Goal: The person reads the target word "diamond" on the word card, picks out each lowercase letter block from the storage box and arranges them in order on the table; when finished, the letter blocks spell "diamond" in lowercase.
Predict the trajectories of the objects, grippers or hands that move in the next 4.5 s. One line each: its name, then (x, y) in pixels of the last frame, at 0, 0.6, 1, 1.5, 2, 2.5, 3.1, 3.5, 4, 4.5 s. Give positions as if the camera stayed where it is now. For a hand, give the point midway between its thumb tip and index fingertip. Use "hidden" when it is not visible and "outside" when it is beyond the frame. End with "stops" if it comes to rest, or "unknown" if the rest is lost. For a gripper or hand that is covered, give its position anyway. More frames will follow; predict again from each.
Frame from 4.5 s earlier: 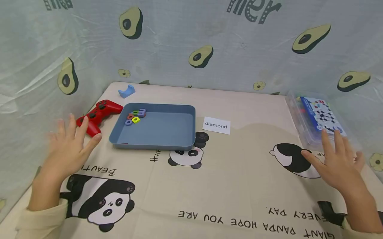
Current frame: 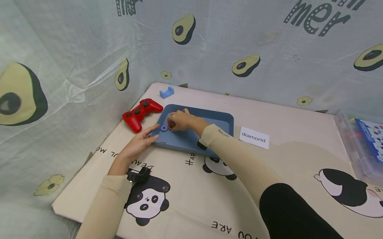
red letter d block: (171, 125) (189, 126) (203, 126) (222, 127) (247, 146) (241, 154) stops
right hand: (169, 129) (169, 130) (178, 127) (221, 129) (245, 148) (239, 156) (235, 157) (235, 156) (235, 146) (223, 122)

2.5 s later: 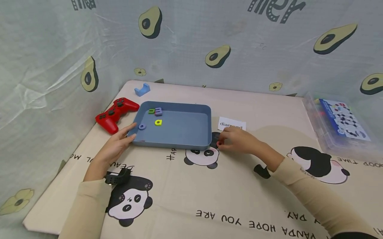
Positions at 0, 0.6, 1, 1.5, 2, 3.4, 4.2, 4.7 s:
right hand: (218, 146) (215, 146) (215, 146) (213, 136) (198, 114) (139, 143) (158, 145) (185, 149)

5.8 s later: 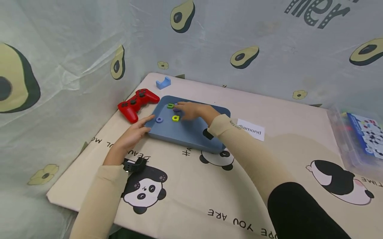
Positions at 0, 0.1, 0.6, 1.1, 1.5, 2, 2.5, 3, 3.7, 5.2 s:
blue plastic tray: (189, 123) (189, 123) (189, 123) (189, 123) (189, 123) (189, 123) (189, 123) (189, 124) (186, 115) (186, 122)
purple letter m block: (177, 108) (177, 107) (183, 114) (175, 116) (174, 113) stops
right hand: (175, 114) (174, 114) (181, 122) (171, 127) (167, 129) (167, 137) (189, 138) (202, 136) (203, 113) (197, 117)

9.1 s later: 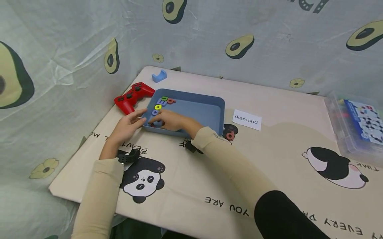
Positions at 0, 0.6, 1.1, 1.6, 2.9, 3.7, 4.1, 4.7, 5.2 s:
red letter i block: (153, 125) (162, 127) (191, 126) (236, 133) (237, 137) stops
yellow letter a block: (158, 107) (158, 107) (158, 107) (158, 107) (158, 107) (158, 107) (158, 107) (158, 111) (163, 117)
right hand: (152, 126) (161, 126) (189, 127) (236, 133) (235, 125) (190, 93) (167, 106) (161, 115) (163, 121)

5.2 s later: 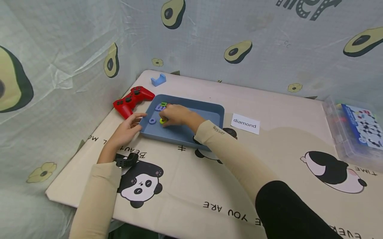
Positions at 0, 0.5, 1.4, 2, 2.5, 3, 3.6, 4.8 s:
yellow letter a block: (162, 121) (167, 122) (218, 121) (243, 138) (242, 142) (241, 143) hidden hidden
right hand: (162, 125) (166, 123) (215, 123) (240, 141) (238, 145) (236, 134) (194, 112) (160, 115)

